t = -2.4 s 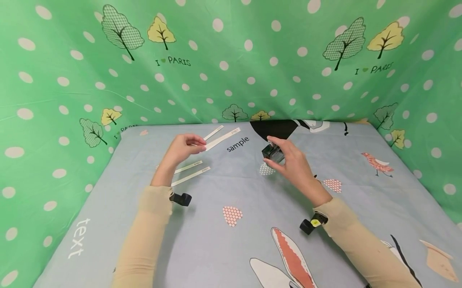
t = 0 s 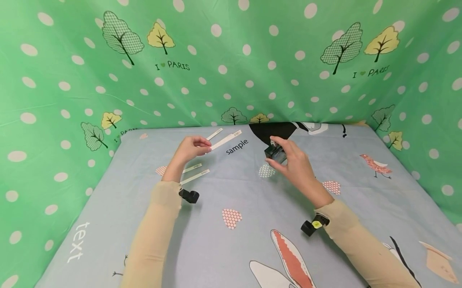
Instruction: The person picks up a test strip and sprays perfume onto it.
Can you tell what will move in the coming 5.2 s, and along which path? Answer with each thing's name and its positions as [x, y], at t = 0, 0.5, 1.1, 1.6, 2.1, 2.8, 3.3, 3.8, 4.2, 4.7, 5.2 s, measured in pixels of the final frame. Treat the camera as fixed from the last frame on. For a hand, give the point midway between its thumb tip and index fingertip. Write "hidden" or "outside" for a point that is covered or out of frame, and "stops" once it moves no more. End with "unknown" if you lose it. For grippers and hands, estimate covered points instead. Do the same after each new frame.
white paper test strip: [224, 141] [226, 142] [228, 143] [227, 145] [226, 146] [229, 150] stops
white paper test strip: [191, 169] [191, 169] [191, 169] [191, 169] [191, 169] [191, 169] [191, 169] [191, 169] [191, 169] [183, 178] [184, 172]
left hand: [207, 147] [209, 149] [209, 150] [210, 152] [210, 152] [196, 152] [181, 157] [166, 166] [162, 174] stops

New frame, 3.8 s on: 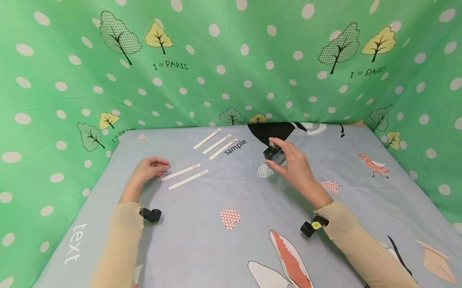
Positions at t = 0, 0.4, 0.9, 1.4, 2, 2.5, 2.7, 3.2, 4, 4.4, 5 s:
white paper test strip: [181, 172] [181, 172] [179, 175] [180, 169] [195, 156] [214, 147] [223, 145] [238, 146] [244, 144] [239, 144] [234, 146]
left hand: [164, 166] [160, 174] [160, 177] [160, 177] [173, 166] [194, 157] [201, 154] [215, 153] [221, 151] [218, 151] [217, 154]

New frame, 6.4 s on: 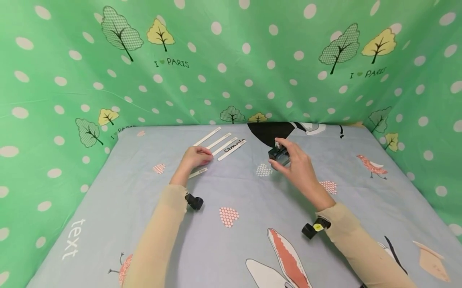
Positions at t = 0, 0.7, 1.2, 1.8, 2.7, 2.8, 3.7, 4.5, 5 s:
white paper test strip: [196, 173] [196, 173] [196, 173] [196, 173] [188, 178] [187, 178] [203, 152] [236, 137] [239, 135]
left hand: [208, 156] [192, 158] [178, 164] [167, 175] [166, 184] [167, 184] [181, 163] [212, 144] [216, 143]

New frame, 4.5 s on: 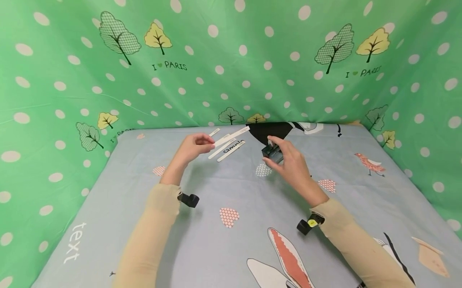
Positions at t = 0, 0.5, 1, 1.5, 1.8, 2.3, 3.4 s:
dark glass perfume bottle: [272, 153] [276, 151] [279, 151] [281, 154] [281, 154] [283, 153] [282, 146]
white paper test strip: [231, 137] [235, 136] [226, 133] [218, 130] [213, 126] [203, 125] [192, 135]
left hand: [211, 145] [214, 143] [207, 141] [199, 137] [194, 134] [185, 132] [174, 140]
right hand: [264, 148] [268, 147] [272, 147] [272, 149] [273, 150] [275, 149] [276, 141]

